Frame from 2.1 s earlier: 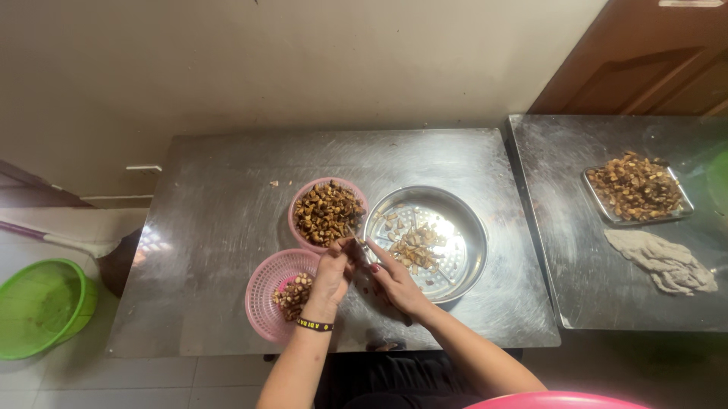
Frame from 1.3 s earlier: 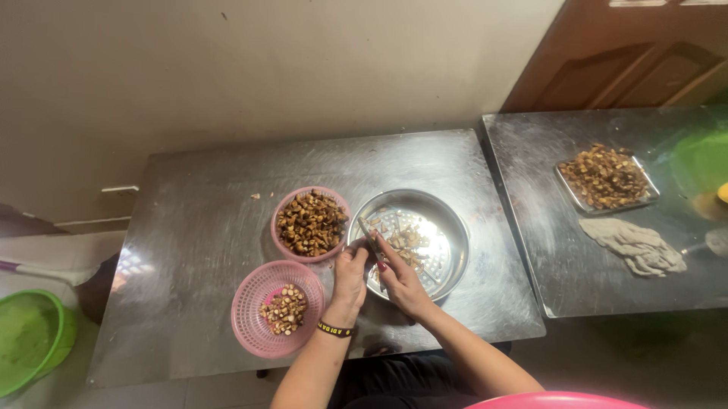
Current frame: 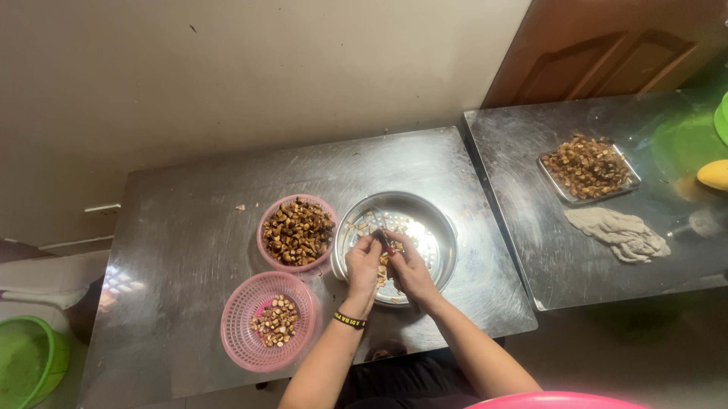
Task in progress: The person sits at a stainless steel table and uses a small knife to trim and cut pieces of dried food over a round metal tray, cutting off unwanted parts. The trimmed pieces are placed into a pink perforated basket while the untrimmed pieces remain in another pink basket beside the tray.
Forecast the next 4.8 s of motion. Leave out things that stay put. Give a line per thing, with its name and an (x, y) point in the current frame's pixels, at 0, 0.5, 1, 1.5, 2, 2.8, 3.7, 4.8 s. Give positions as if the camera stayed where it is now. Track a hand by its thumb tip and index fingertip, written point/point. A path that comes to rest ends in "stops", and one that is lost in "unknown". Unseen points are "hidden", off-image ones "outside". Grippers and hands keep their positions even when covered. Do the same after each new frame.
small knife: (387, 244) (390, 244) (386, 241) (387, 244) (385, 238) stops
right hand: (389, 249)/(383, 228) (394, 251)/(390, 225) (390, 250)/(385, 228) (392, 254)/(384, 230) (387, 252)/(385, 227) (401, 238)/(390, 222) (396, 243)/(387, 224) (387, 240)/(383, 220)

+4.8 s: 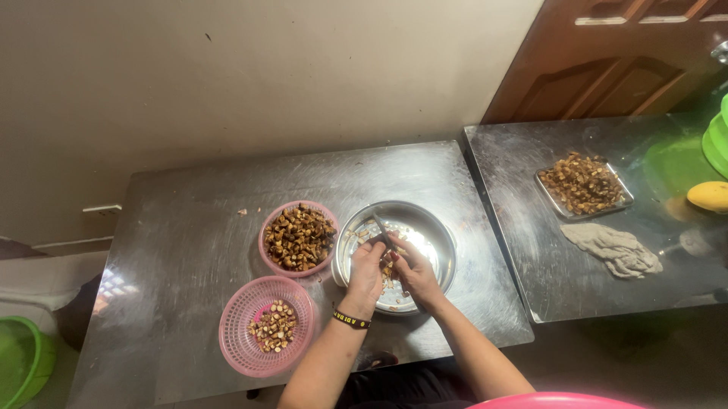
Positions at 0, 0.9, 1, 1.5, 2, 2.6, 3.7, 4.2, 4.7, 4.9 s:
small knife: (389, 243) (402, 251) (401, 254) (408, 265) (404, 262) (367, 257) (392, 250) (388, 251) (383, 256) (382, 258)
brown dried food piece: hidden hidden hidden hidden (290, 232) (355, 255) (382, 248) (376, 248) (372, 248) (370, 249)
left hand: (384, 235)/(391, 227) (382, 240)/(388, 230) (380, 241)/(387, 230) (302, 230)/(299, 222) (307, 224)/(304, 217) (359, 244)/(368, 237) (384, 244)/(391, 237) (375, 241)/(383, 229) (372, 247)/(380, 234) (370, 248)/(378, 235)
right hand: (387, 249)/(383, 228) (401, 248)/(397, 226) (400, 248)/(394, 228) (400, 264)/(392, 241) (403, 262)/(395, 238) (379, 282)/(370, 245) (394, 251)/(384, 239) (396, 259)/(386, 238) (386, 267)/(379, 242) (384, 268)/(378, 241)

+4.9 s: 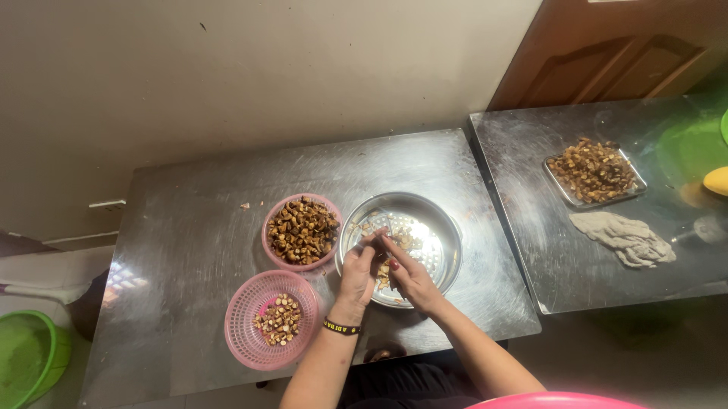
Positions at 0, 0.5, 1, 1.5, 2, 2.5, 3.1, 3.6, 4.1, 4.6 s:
small knife: (387, 250) (387, 241) (403, 247) (389, 243) (390, 242) (387, 245) (387, 247) (406, 250) (415, 259) (407, 256)
left hand: (375, 240)/(382, 227) (387, 241)/(391, 229) (383, 235)/(389, 227) (385, 240)/(393, 233) (388, 238)/(398, 232) (377, 232)/(388, 227) (385, 240)/(394, 235) (385, 248)/(388, 238) (313, 202)/(319, 194) (310, 201)/(312, 195)
right hand: (389, 260)/(383, 233) (389, 255)/(388, 226) (405, 249)/(398, 226) (390, 251)/(385, 227) (391, 249)/(388, 227) (390, 255)/(386, 229) (390, 255)/(385, 231) (404, 242)/(399, 223) (412, 251)/(402, 233) (408, 250)/(393, 245)

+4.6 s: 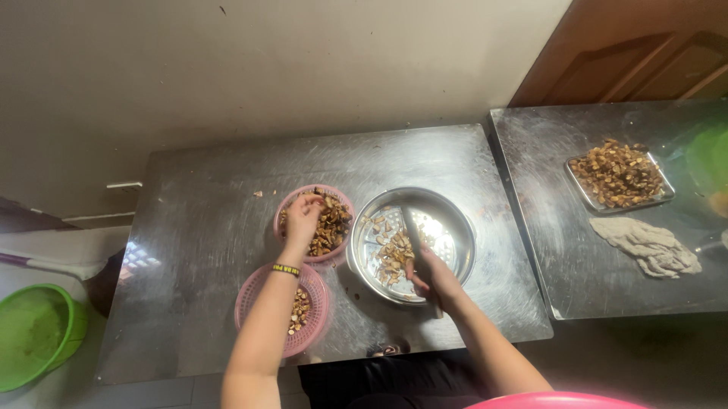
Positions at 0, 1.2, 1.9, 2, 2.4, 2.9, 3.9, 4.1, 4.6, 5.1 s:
small knife: (417, 252) (384, 250) (386, 250) (386, 249) (390, 249) (389, 246) (394, 249) (423, 252) (392, 247) (424, 253)
brown dried food piece: (316, 203) (370, 250) (374, 250) (374, 250) (376, 245) (379, 247) (380, 244) stops
left hand: (322, 192)/(325, 186) (381, 248)/(389, 244) (383, 253)/(385, 247) (382, 251)/(384, 244) (383, 241)/(391, 234) (387, 247)/(392, 240) (387, 245)/(391, 235) (380, 243)/(384, 232) (384, 240)/(392, 232) (381, 240)/(386, 231)
right hand: (420, 246)/(404, 241) (393, 268)/(389, 242) (393, 265)/(387, 243) (395, 264)/(389, 242) (397, 269)/(393, 239) (394, 259)/(389, 239) (398, 258)/(392, 239) (420, 240)/(413, 222) (397, 268)/(394, 237) (419, 243)/(415, 220)

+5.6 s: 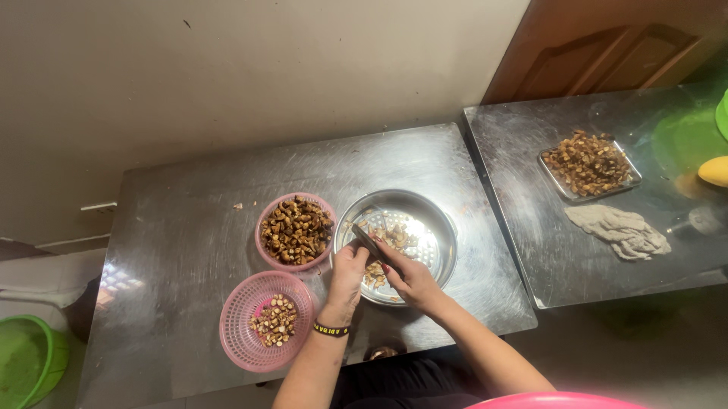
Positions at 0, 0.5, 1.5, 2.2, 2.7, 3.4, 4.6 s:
small knife: (374, 248) (413, 252) (378, 245) (394, 242) (376, 246) (409, 247) (402, 242)
brown dried food piece: (363, 247) (368, 242) (367, 243) (370, 239) (369, 250) (371, 244) (374, 235)
right hand: (384, 269)/(378, 237) (408, 238)/(400, 221) (384, 263)/(380, 232) (394, 250)/(390, 222) (387, 266)/(381, 233) (406, 243)/(401, 220) (405, 240)/(395, 224)

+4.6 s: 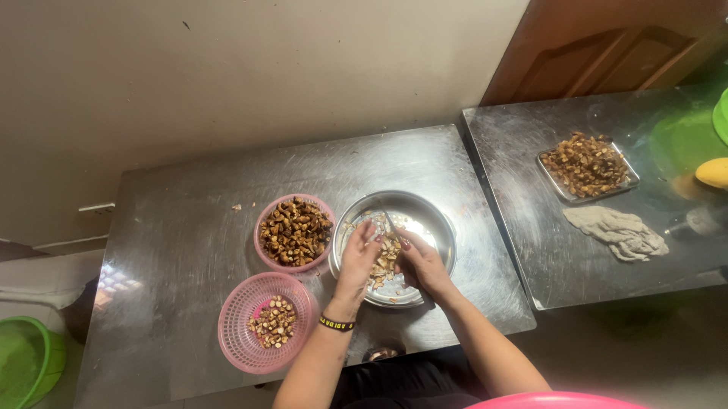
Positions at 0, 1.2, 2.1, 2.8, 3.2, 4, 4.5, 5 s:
small knife: (400, 243) (385, 248) (392, 247) (384, 247) (418, 253) (410, 260) (391, 260) (388, 256)
left hand: (377, 237)/(373, 221) (377, 238)/(386, 235) (385, 244)/(393, 236) (379, 241)/(386, 234) (379, 243)/(382, 234) (320, 220)/(316, 215) (360, 236)/(367, 224) (369, 238)/(376, 229)
right hand: (404, 241)/(393, 225) (396, 267)/(386, 239) (396, 251)/(386, 234) (388, 264)/(385, 234) (414, 243)/(406, 223) (411, 259)/(399, 235) (391, 258)/(381, 236) (390, 260)/(379, 235)

